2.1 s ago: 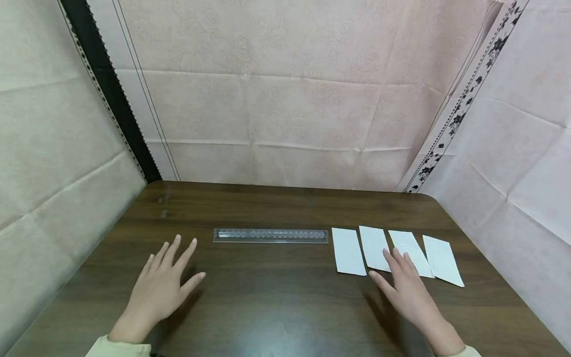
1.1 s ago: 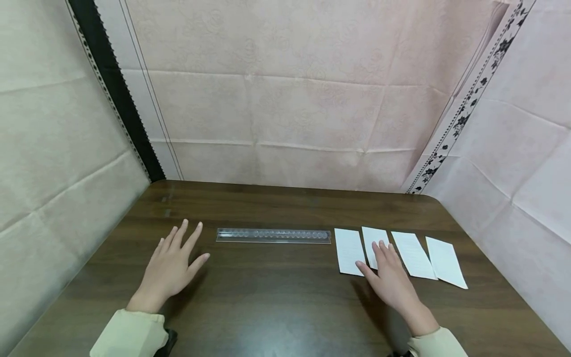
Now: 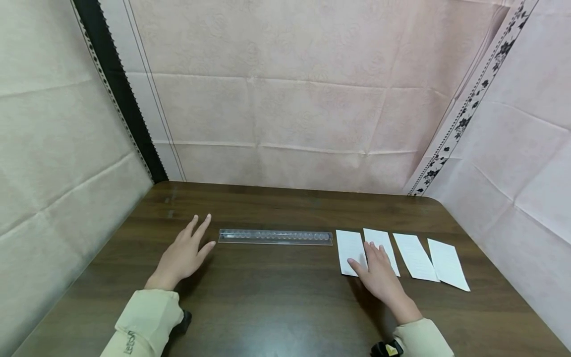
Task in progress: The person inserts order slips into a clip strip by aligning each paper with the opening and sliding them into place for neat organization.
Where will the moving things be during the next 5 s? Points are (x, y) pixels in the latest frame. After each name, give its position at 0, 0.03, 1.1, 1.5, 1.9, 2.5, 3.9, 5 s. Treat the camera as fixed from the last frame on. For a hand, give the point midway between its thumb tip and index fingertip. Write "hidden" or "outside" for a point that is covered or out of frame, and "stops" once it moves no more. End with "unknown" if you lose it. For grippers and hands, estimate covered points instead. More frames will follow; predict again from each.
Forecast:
white paper order slip: (352, 253) (352, 253) (352, 253) (349, 253) (348, 252) (356, 250) (341, 242) (328, 241)
right hand: (356, 251) (356, 251) (348, 254) (347, 258) (346, 256) (355, 258) (342, 250) (326, 248)

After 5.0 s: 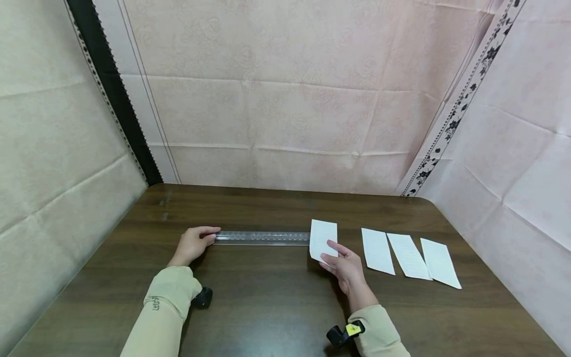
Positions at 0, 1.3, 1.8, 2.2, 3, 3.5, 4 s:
white paper order slip: (324, 241) (309, 243) (305, 244) (301, 246) (297, 245) (290, 246) (284, 247)
right hand: (322, 248) (308, 249) (304, 251) (300, 252) (295, 253) (289, 254) (282, 255)

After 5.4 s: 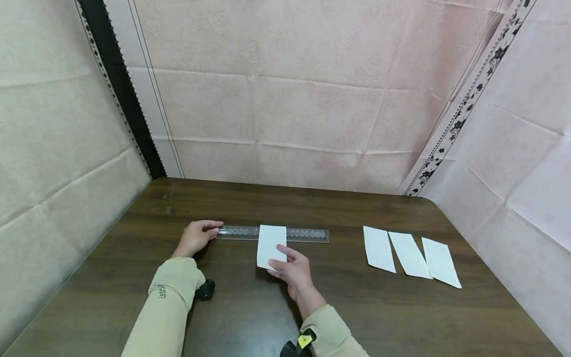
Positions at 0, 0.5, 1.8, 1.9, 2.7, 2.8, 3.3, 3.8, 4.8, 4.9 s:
white paper order slip: (272, 247) (266, 249) (251, 252) (250, 251) (243, 252) (242, 252) (237, 253) (232, 254) (232, 249) (232, 249)
right hand: (271, 254) (265, 256) (249, 259) (248, 259) (241, 260) (240, 260) (236, 261) (230, 261) (229, 255) (230, 255)

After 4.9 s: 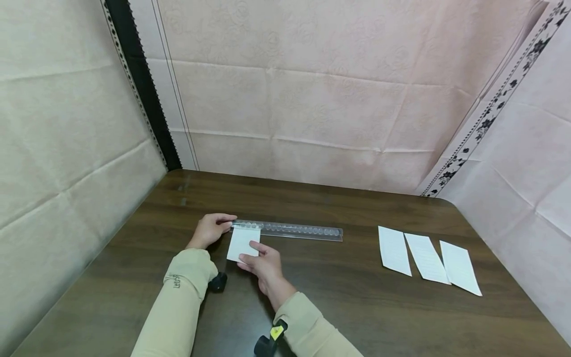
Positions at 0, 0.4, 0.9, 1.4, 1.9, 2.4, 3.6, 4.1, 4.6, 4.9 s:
white paper order slip: (244, 244) (242, 244) (243, 243) (245, 243) (249, 243) (253, 244) (263, 244) (267, 245) (272, 245) (275, 245)
right hand: (242, 250) (239, 250) (242, 252) (244, 251) (247, 252) (252, 252) (262, 253) (267, 254) (272, 254) (275, 254)

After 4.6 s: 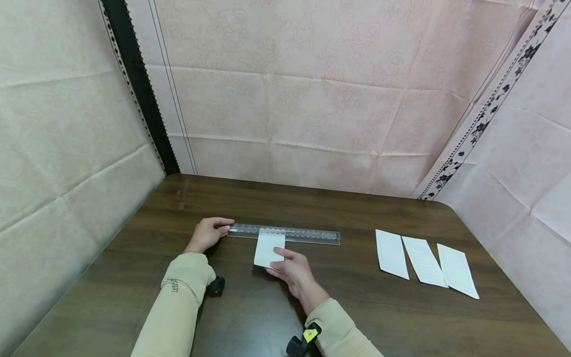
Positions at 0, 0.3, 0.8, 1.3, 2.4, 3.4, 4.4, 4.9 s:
white paper order slip: (269, 248) (273, 249) (280, 249) (286, 249) (296, 250) (303, 250) (314, 251) (321, 251)
right hand: (270, 257) (273, 258) (281, 259) (286, 258) (297, 259) (304, 259) (315, 260) (322, 260)

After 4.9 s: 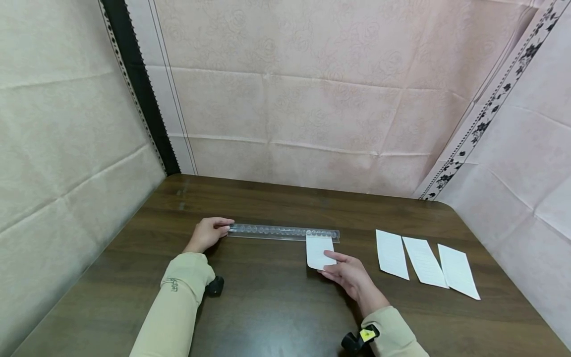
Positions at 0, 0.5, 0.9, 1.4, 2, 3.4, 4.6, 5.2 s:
right hand: (322, 260) (328, 261) (331, 260) (333, 261) (357, 251) (390, 254) (389, 256) (381, 255)

